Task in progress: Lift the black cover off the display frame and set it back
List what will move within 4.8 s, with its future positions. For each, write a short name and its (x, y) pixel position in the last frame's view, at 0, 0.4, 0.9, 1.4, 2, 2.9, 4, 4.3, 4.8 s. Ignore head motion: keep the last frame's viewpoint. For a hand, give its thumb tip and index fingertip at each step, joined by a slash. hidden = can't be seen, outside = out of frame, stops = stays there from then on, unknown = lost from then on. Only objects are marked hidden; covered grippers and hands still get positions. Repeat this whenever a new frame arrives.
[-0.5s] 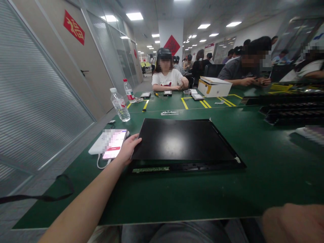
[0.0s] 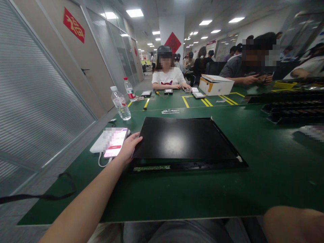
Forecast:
left hand: (143, 138)/(144, 133) (144, 138)/(145, 133) (144, 138)/(145, 133) (144, 139)/(145, 133) (142, 139)/(144, 134) (143, 138)/(144, 133) (144, 144)/(144, 140) (144, 144)/(144, 141) (146, 150)/(146, 140)

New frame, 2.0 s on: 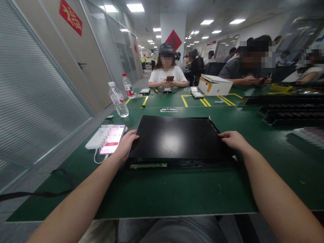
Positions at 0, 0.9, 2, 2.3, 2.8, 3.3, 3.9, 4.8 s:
left hand: (139, 137)/(141, 131) (141, 136)/(141, 131) (141, 141)/(141, 138) (141, 142)/(141, 138) (143, 148)/(144, 138) (141, 162)/(148, 143) (142, 161)/(151, 147) (138, 142)/(140, 139)

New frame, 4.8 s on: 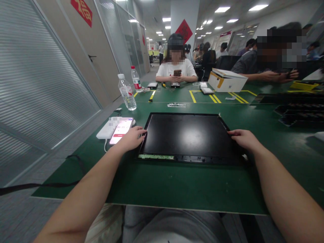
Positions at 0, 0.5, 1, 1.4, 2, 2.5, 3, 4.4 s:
left hand: (145, 135)/(147, 132) (143, 136)/(148, 132) (143, 136)/(148, 132) (143, 135)/(148, 129) (142, 135)/(149, 127) (147, 131)/(147, 123) (150, 134)/(147, 125) (149, 132)/(148, 122)

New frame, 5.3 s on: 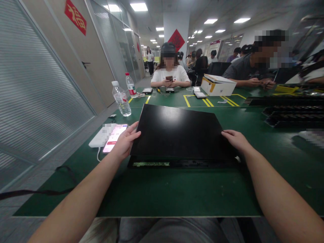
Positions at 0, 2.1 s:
black cover panel: (180, 130) (248, 121)
left hand: (143, 133)/(142, 121) (141, 144)/(148, 135)

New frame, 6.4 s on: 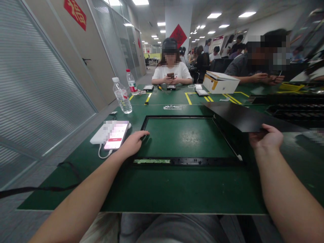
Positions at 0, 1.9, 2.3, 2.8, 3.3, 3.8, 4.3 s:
black cover panel: (248, 117) (181, 129) (178, 128) (179, 129) (178, 130) (181, 131) (181, 132)
left hand: (139, 140)/(150, 134) (137, 127)/(136, 125) (137, 127)/(136, 125) (139, 129)/(138, 126) (139, 130)/(138, 127) (144, 132)/(143, 130) (144, 133)/(144, 130)
right hand: (260, 126)/(267, 125) (227, 132)/(219, 128) (229, 128)/(228, 124) (228, 128)/(228, 126) (226, 128)/(226, 128) (227, 129)/(229, 128) (225, 130)/(228, 130)

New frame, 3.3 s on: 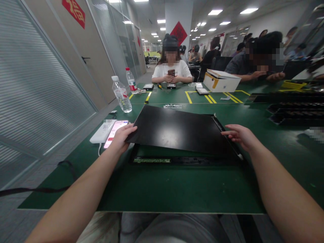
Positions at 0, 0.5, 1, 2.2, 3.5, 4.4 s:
left hand: (139, 129)/(138, 126) (143, 131)/(143, 129) (144, 132)/(144, 129) (145, 133)/(144, 126) (145, 134)/(142, 127) (146, 136)/(143, 129)
right hand: (226, 127)/(226, 127) (228, 128)/(230, 127) (226, 129)/(228, 129) (225, 132)/(224, 132) stops

